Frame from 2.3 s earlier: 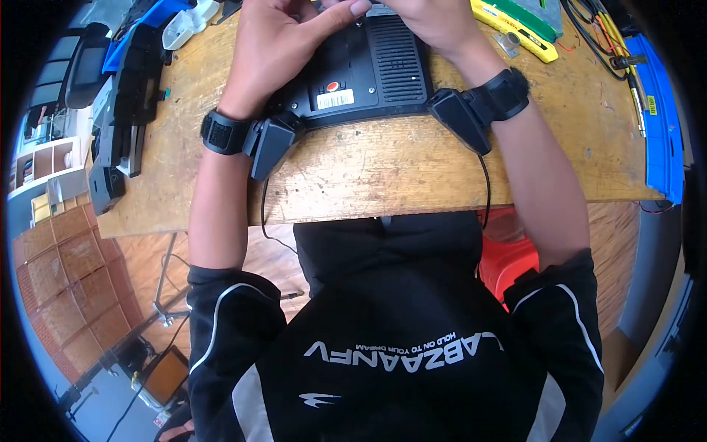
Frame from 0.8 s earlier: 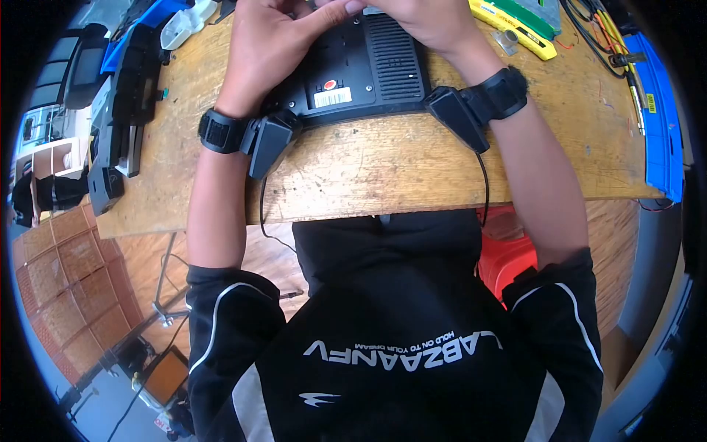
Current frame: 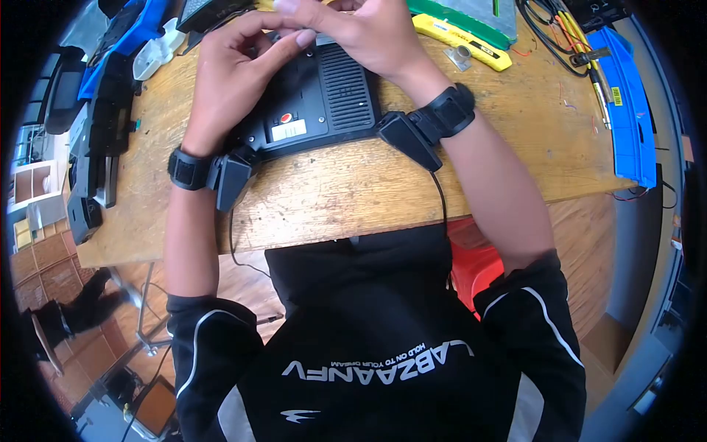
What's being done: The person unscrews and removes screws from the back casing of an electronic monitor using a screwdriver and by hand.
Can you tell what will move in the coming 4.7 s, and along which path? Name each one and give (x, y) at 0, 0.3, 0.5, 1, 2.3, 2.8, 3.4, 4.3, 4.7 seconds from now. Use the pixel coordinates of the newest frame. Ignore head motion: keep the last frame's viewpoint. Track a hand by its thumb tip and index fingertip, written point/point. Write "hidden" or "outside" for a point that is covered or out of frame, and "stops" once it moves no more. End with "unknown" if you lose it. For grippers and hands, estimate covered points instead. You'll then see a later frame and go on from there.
green and yellow screwdriver: hidden (304, 20) hidden hidden hidden hidden hidden (308, 40) (308, 40)

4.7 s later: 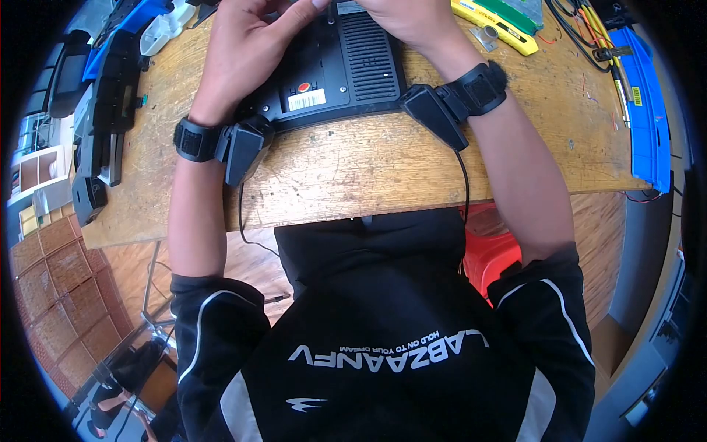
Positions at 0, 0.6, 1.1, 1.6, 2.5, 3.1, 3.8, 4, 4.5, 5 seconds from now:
left hand: outside outside (295, 7)/outside outside outside (311, 3)/outside outside outside (313, 0)/outside outside

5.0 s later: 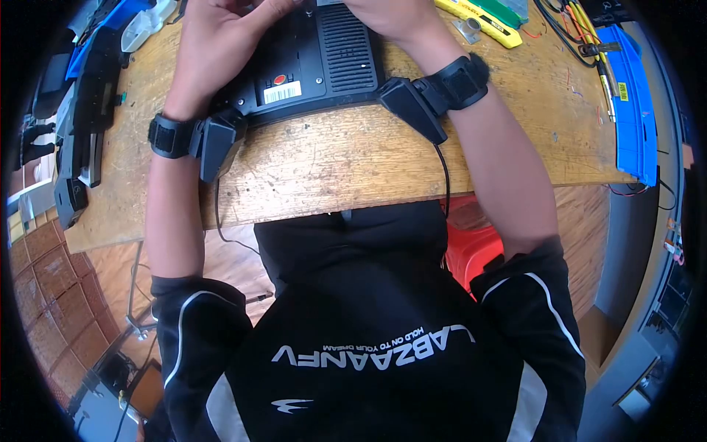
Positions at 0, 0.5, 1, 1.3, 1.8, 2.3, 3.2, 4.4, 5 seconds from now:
green and yellow screwdriver: hidden hidden outside outside outside outside outside (309, 2) (297, 11)
left hand: outside outside (303, 18)/(305, 12) (307, 11)/(300, 5) outside (145, 36)/(144, 33) (148, 47)/(143, 44) (191, 24)/(197, 12) (306, 65)/(314, 50)
right hand: outside outside outside outside outside outside outside (313, 52)/(272, 10) (302, 23)/(257, 5)

